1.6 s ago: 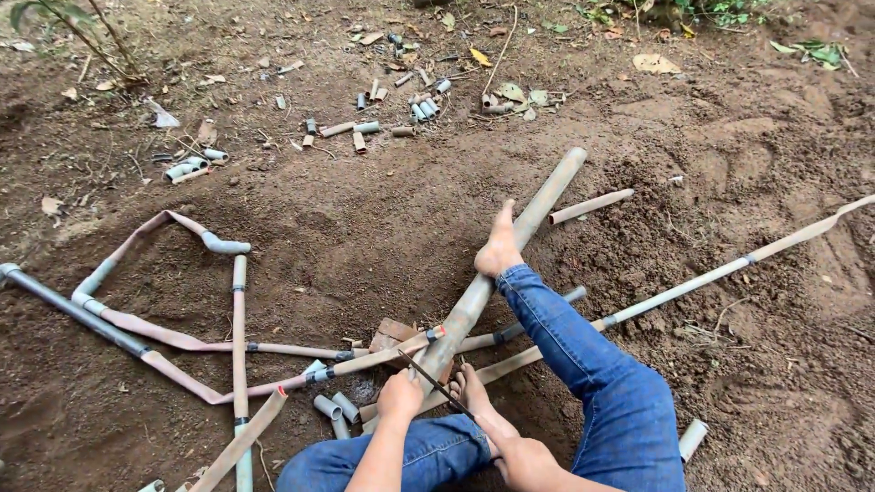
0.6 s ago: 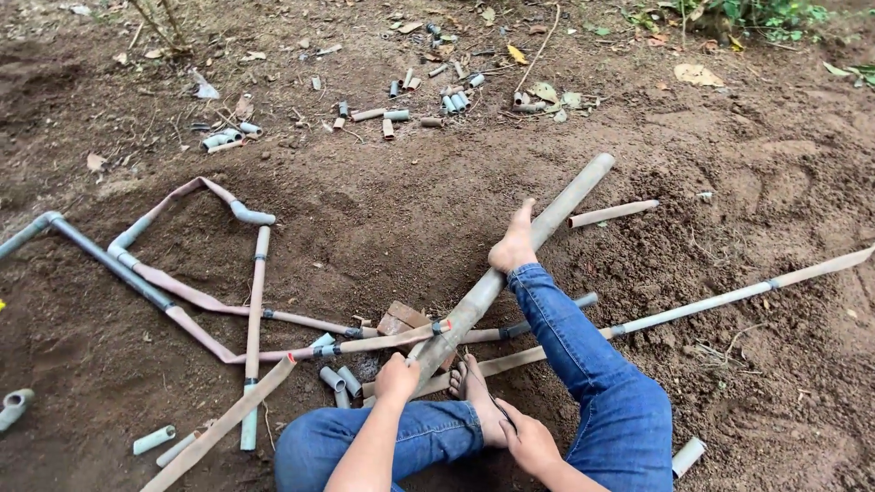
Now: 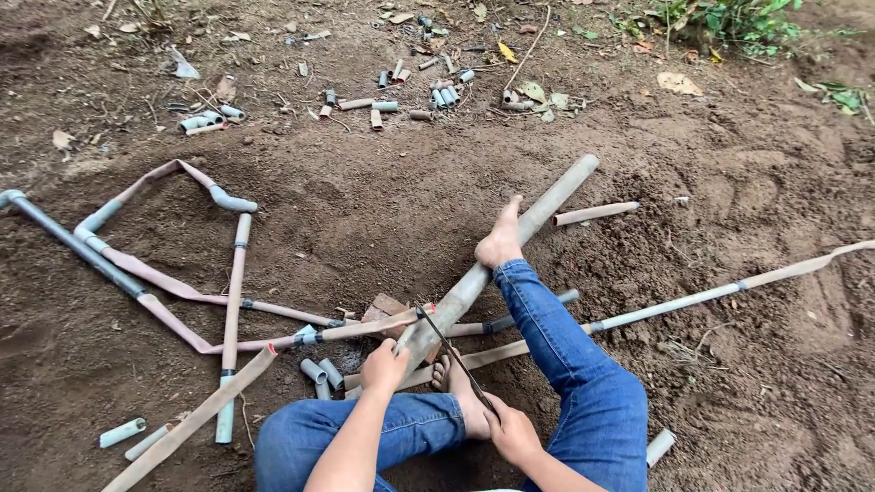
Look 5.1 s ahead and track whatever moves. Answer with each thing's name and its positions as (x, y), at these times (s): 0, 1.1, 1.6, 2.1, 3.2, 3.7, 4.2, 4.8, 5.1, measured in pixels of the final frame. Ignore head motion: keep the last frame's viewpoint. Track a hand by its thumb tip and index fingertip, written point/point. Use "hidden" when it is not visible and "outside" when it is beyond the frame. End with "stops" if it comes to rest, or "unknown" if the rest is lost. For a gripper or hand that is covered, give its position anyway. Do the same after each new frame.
machete with dark blade: (457, 358) (477, 346) (445, 317) (425, 327) (420, 355) (421, 343) (420, 334) (416, 350) (412, 355)
short thin pipe piece: (405, 339) (411, 270) (410, 304) (415, 311) (402, 346) (437, 341) (417, 343) (417, 330) (413, 337)
left hand: (403, 350)/(397, 348) (406, 300)/(399, 280) (404, 325)/(397, 316) (408, 328)/(401, 318) (402, 351)/(398, 361) (423, 352)/(416, 359) (422, 349)/(416, 350) (407, 349)/(401, 357) (401, 352)/(398, 367)
right hand: (522, 196)/(508, 224) (529, 199)/(517, 233) (525, 201)/(525, 223) (540, 226)/(534, 248) (532, 196)/(511, 231) (527, 192)/(509, 231) (531, 186)/(509, 208) (507, 220)/(527, 201) (525, 208)/(507, 215)

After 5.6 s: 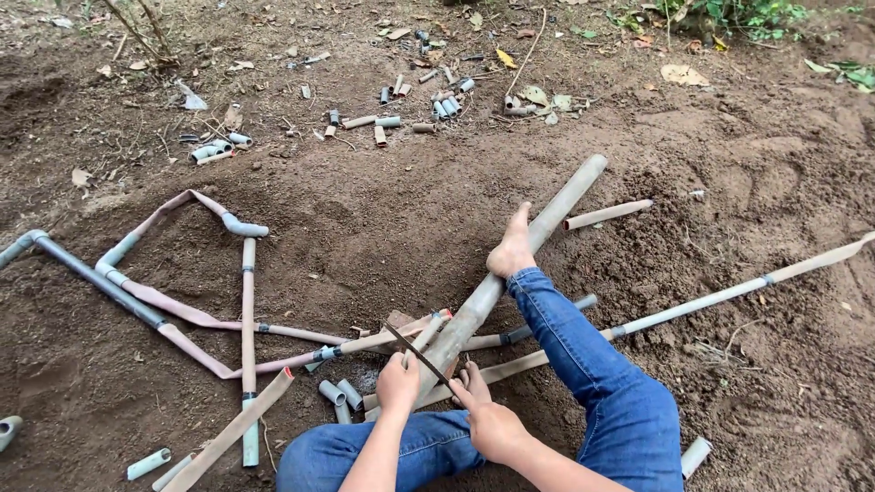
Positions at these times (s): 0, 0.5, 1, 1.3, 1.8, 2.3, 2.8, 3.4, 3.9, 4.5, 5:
machete with dark blade: (422, 359) (428, 359) (427, 361) (428, 365) (425, 359) (426, 361) (430, 362) (430, 360) (442, 365) (443, 362) (429, 360)
left hand: (411, 356)/(410, 368) (427, 367)/(423, 375) (420, 359)/(415, 376) (410, 353)/(409, 365) (413, 353)/(414, 367) (408, 351)/(410, 366) (419, 358)/(420, 367) (421, 360)/(420, 372) (428, 365)/(423, 358) (429, 369)/(422, 355) (424, 373)/(424, 369)
right hand: (534, 204)/(512, 230) (533, 204)/(512, 225) (534, 203)/(511, 225) (535, 202)/(511, 227) (536, 204)/(511, 224) (537, 204)/(513, 226) (529, 210)/(519, 218) (499, 232)/(525, 203) (545, 198)/(524, 228) (543, 196)/(520, 225) (540, 203)/(528, 210)

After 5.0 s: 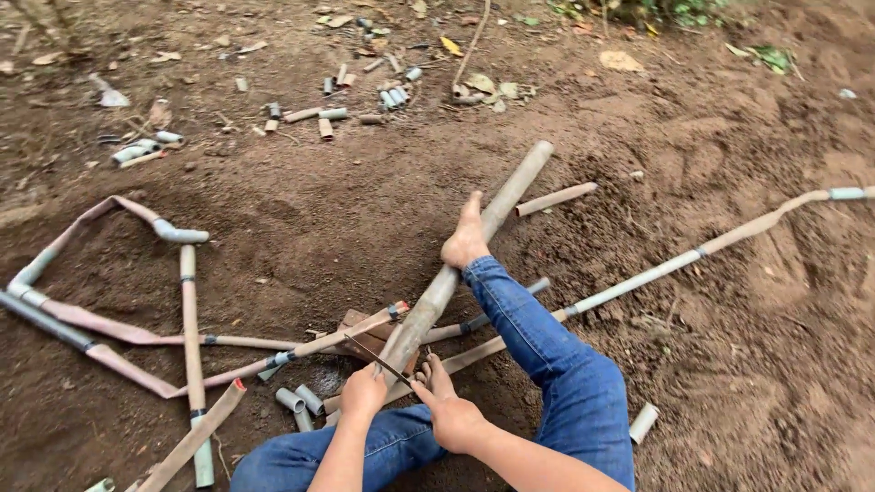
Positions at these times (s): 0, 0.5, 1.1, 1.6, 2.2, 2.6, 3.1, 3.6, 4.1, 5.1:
machete with dark blade: (383, 364) (392, 369) (396, 368) (431, 385) (402, 308) (416, 306) (564, 251) (404, 319) (396, 372) (375, 364)
short thin pipe piece: (387, 350) (389, 351) (410, 362) (384, 354) (392, 351) (393, 347) (390, 348) stops
left hand: (380, 377)/(380, 372) (385, 378)/(381, 370) (399, 383)/(395, 381) (375, 373)/(373, 371) (381, 374)/(373, 372) (380, 372)/(372, 370) (375, 370)/(372, 370) (375, 371)/(371, 374) (373, 372)/(371, 371) (375, 372)/(371, 366)
right hand: (484, 197)/(474, 204) (481, 197)/(467, 218) (483, 196)/(464, 215) (484, 195)/(471, 218) (446, 223)/(458, 212) (433, 225)/(437, 220) (470, 344)/(460, 360) (437, 392)/(444, 403) (452, 423)/(444, 395) (438, 415)/(410, 383)

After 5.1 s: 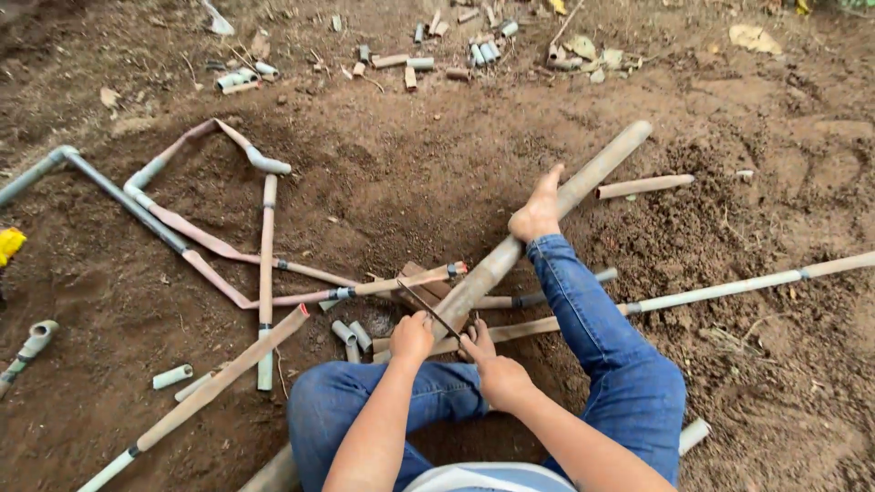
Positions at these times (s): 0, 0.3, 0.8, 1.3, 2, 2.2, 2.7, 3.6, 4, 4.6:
machete with dark blade: (433, 314) (453, 327) (457, 318) (467, 320) (464, 324) (469, 337) (500, 356) (449, 331) (442, 324) (439, 322)
right hand: (485, 375)/(463, 339) (504, 393)/(482, 348) (495, 381)/(485, 338) (502, 366)/(497, 325) (512, 391)/(495, 350) (502, 397)/(491, 351) (528, 401)/(519, 373) (533, 182)/(539, 175) (482, 378)/(463, 338) (484, 380)/(465, 342)

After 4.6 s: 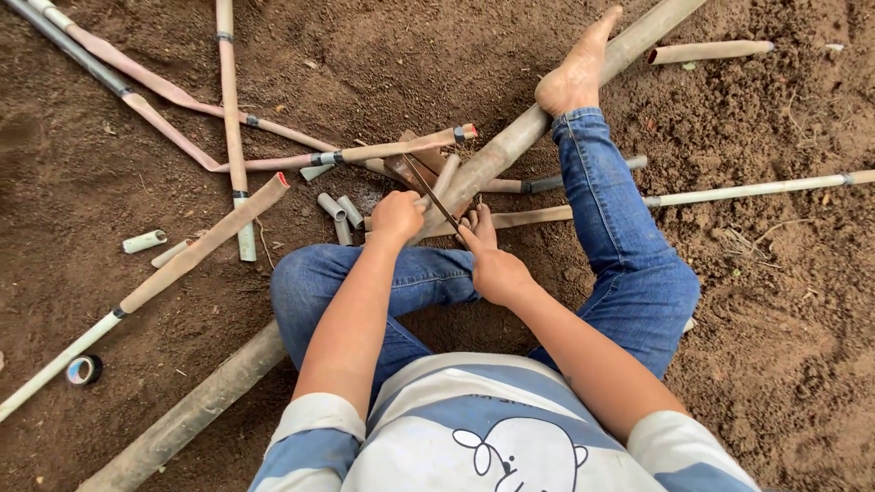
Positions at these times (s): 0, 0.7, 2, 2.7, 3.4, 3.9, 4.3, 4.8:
machete with dark blade: (435, 200) (453, 217) (448, 203) (459, 210) (465, 220) (461, 213) (456, 207) (451, 203)
right hand: (481, 264)/(463, 223) (496, 276)/(480, 235) (485, 261)/(467, 219) (497, 270)/(487, 231) (510, 280)/(502, 249) (513, 280)/(499, 247) (500, 269)/(489, 233) (491, 259)/(473, 219)

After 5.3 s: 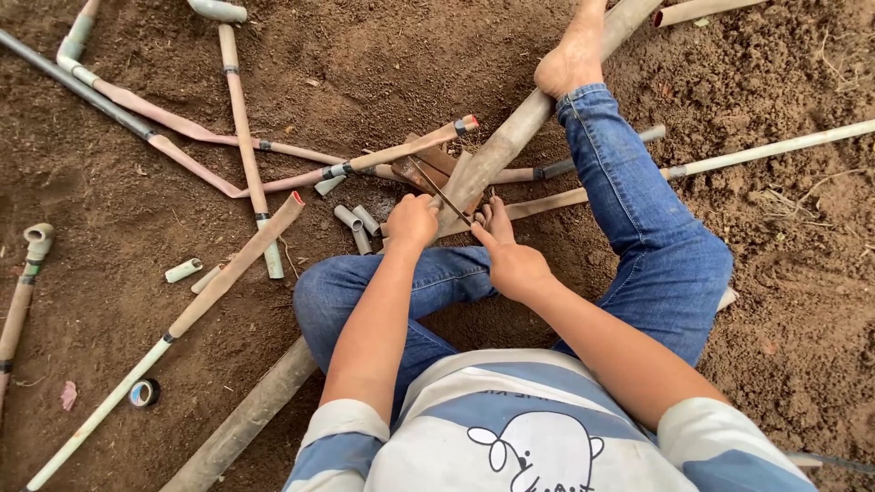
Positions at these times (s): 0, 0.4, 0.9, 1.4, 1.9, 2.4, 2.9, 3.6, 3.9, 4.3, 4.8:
machete with dark blade: (443, 195) (440, 195) (445, 198) (449, 201) (448, 201) (447, 205) (448, 198) (433, 177) (434, 180) (444, 198) (452, 204)
short thin pipe piece: (451, 179) (450, 179) (453, 181) (455, 178) (452, 181) (452, 179) (450, 172) (440, 167) (441, 163) (441, 162) (440, 179)
right hand: (499, 261)/(475, 225) (497, 254)/(469, 215) (498, 259)/(471, 220) (500, 260)/(477, 228) (498, 259)/(479, 223) (495, 262)/(480, 225) (497, 247)/(484, 217) (484, 230)/(472, 200) (486, 234)/(476, 202) (498, 261)/(483, 220) (494, 254)/(489, 202)

